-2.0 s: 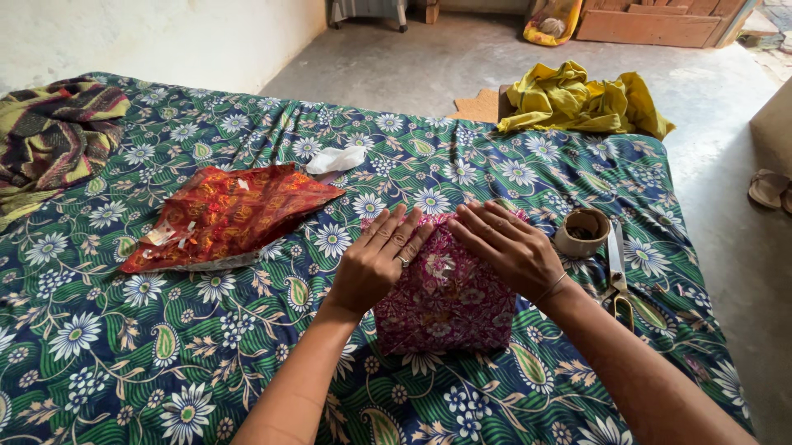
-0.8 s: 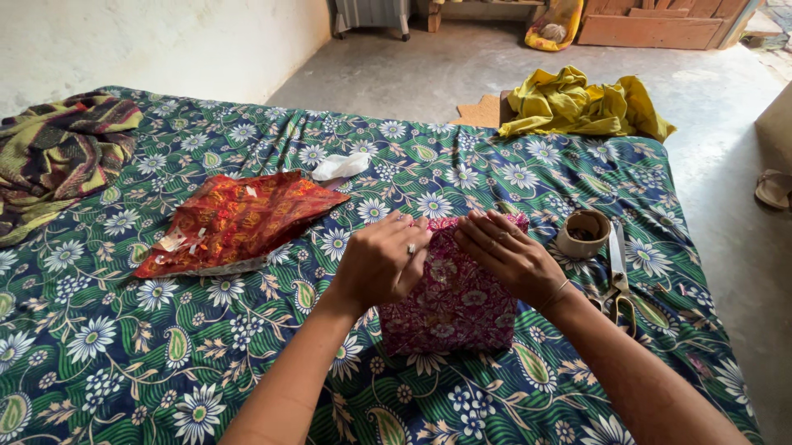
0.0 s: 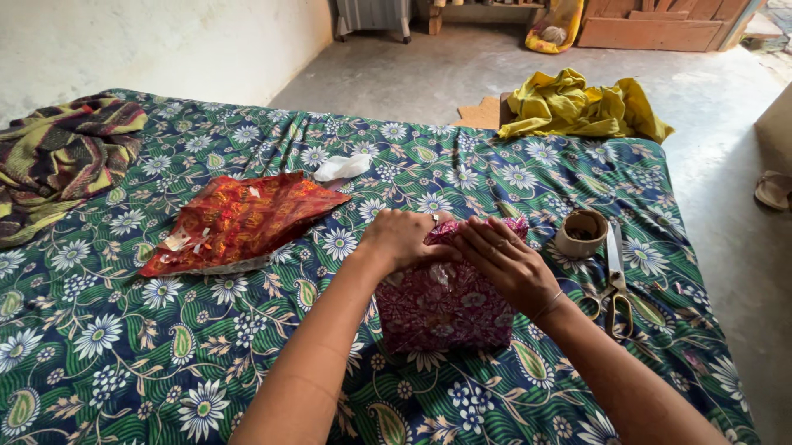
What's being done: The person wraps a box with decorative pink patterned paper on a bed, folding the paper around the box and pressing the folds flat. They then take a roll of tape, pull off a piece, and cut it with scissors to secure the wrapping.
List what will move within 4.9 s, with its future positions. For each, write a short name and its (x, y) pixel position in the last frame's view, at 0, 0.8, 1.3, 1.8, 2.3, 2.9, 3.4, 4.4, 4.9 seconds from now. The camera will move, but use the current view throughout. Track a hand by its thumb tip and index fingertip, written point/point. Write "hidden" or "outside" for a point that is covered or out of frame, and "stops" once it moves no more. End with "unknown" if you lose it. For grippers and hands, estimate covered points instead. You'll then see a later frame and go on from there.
left hand: (461, 259)/(448, 221) (417, 224)/(422, 233) (450, 263)/(420, 239) (453, 263)/(422, 241) (418, 225)/(432, 223) (412, 229)/(437, 183) (507, 279)/(461, 200) (397, 256)/(373, 228) (372, 236)/(370, 231)
right hand: (480, 256)/(459, 235) (456, 245)/(440, 222) (506, 243)/(482, 225) (505, 241)/(504, 229) (449, 250)/(456, 204) (438, 262)/(462, 237) (461, 245)/(461, 223) (437, 266)/(462, 239) (438, 265)/(464, 239)

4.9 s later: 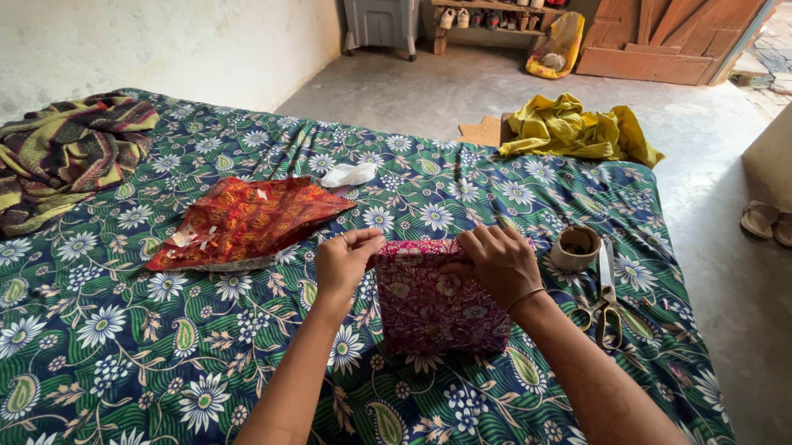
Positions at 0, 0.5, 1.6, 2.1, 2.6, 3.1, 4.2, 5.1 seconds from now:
box wrapped in pink patterned paper: (445, 298) (447, 300) (446, 297) (447, 293) (456, 283) (453, 296) (447, 319) (450, 319)
left hand: (381, 239)/(378, 234) (475, 238)/(465, 207) (461, 259)/(456, 236) (459, 260)/(456, 231) (447, 239)/(433, 223) (398, 273)/(388, 282) (388, 313)/(371, 305) (404, 314)/(384, 289)
right hand: (443, 268)/(468, 245) (456, 251)/(473, 248) (482, 266)/(510, 220) (520, 286)/(518, 277) (511, 244)/(505, 247) (497, 259)/(499, 252) (449, 325)/(450, 292) (431, 317)/(432, 308)

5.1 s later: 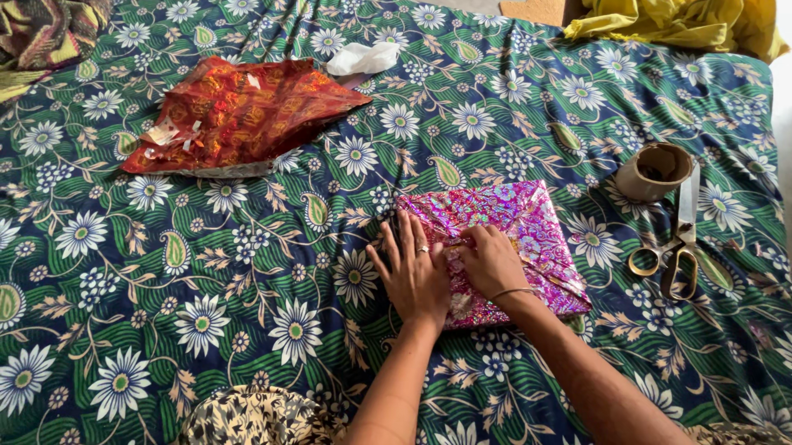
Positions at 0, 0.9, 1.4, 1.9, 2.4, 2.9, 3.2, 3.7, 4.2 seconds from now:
left hand: (433, 245)/(410, 215) (428, 242)/(413, 214) (425, 245)/(412, 215) (421, 245)/(409, 213) (419, 245)/(408, 214) (418, 244)/(405, 215) (419, 246)/(405, 215) (466, 253)/(403, 216) (419, 251)/(401, 220)
right hand: (463, 248)/(465, 237) (457, 244)/(455, 232) (442, 224)/(448, 240) (442, 234)/(444, 231) (443, 253)/(431, 236) (440, 232)/(438, 226) (438, 232)/(435, 231) (451, 184)/(421, 231) (447, 197)/(430, 209)

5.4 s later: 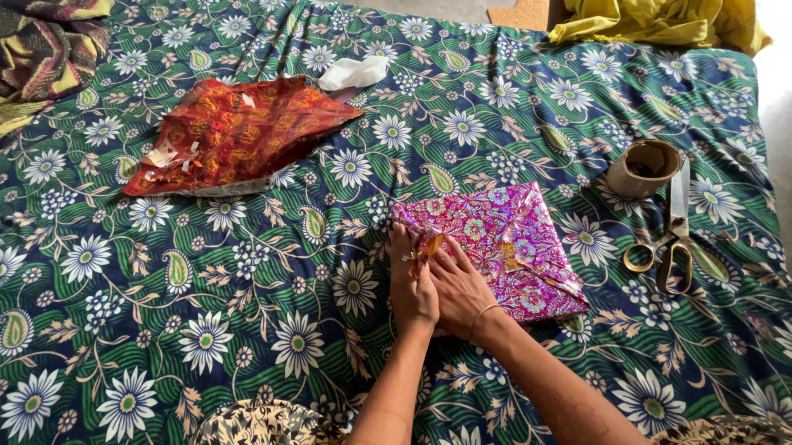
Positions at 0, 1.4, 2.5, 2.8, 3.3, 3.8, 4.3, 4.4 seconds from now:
left hand: (418, 254)/(398, 227) (451, 254)/(404, 226) (448, 250)/(411, 227) (448, 250)/(411, 226) (450, 251)/(412, 225) (448, 253)/(414, 228) (432, 254)/(414, 226) (432, 256)/(414, 227)
right hand: (424, 303)/(416, 263) (450, 301)/(446, 280) (445, 240)/(452, 239) (447, 233)/(454, 235) (453, 238)/(459, 237) (447, 243)/(452, 242) (445, 236)/(458, 242) (447, 242)/(455, 242)

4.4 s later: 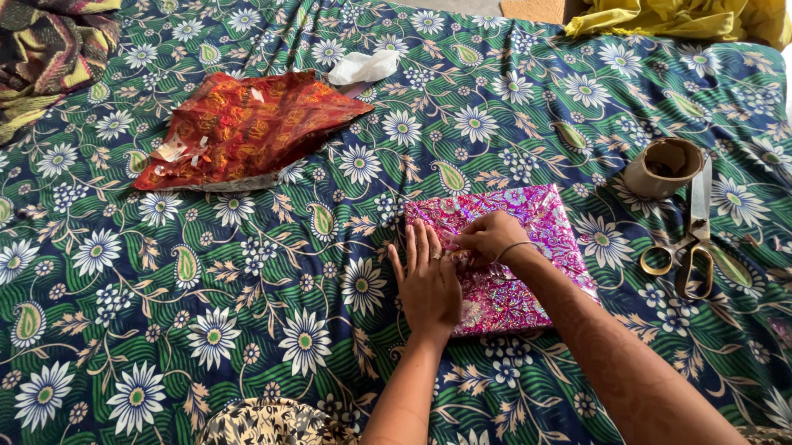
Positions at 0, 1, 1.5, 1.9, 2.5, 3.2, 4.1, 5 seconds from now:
left hand: (443, 256)/(426, 227) (449, 255)/(425, 226) (452, 256)/(426, 226) (452, 257)/(427, 226) (454, 256)/(434, 224) (411, 240)/(408, 216) (439, 262)/(425, 224) (440, 264)/(444, 244)
right hand: (458, 242)/(466, 241) (466, 246)/(469, 240) (466, 240)/(461, 232) (461, 255)/(449, 249) (463, 266)/(450, 252) (464, 272)/(453, 255) (464, 273)/(454, 256) (469, 267)/(454, 252)

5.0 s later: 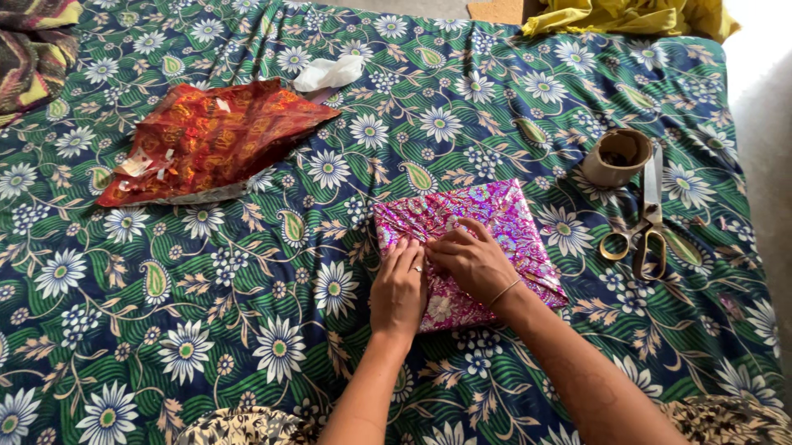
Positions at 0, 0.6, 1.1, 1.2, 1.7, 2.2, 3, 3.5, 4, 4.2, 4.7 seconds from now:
roll of brown tape: (618, 157) (618, 157) (618, 157) (618, 157) (618, 157) (623, 176) (545, 162) (446, 224) (460, 221) (462, 229) (464, 230)
right hand: (443, 265)/(428, 252) (436, 266)/(430, 251) (585, 199)/(584, 196) (621, 201)/(622, 199) (607, 191)/(624, 151) (601, 218)/(613, 198) (553, 184)/(551, 182) (462, 249)/(459, 235) (477, 232)/(465, 216) (477, 232)/(468, 218) (493, 221)/(477, 215)

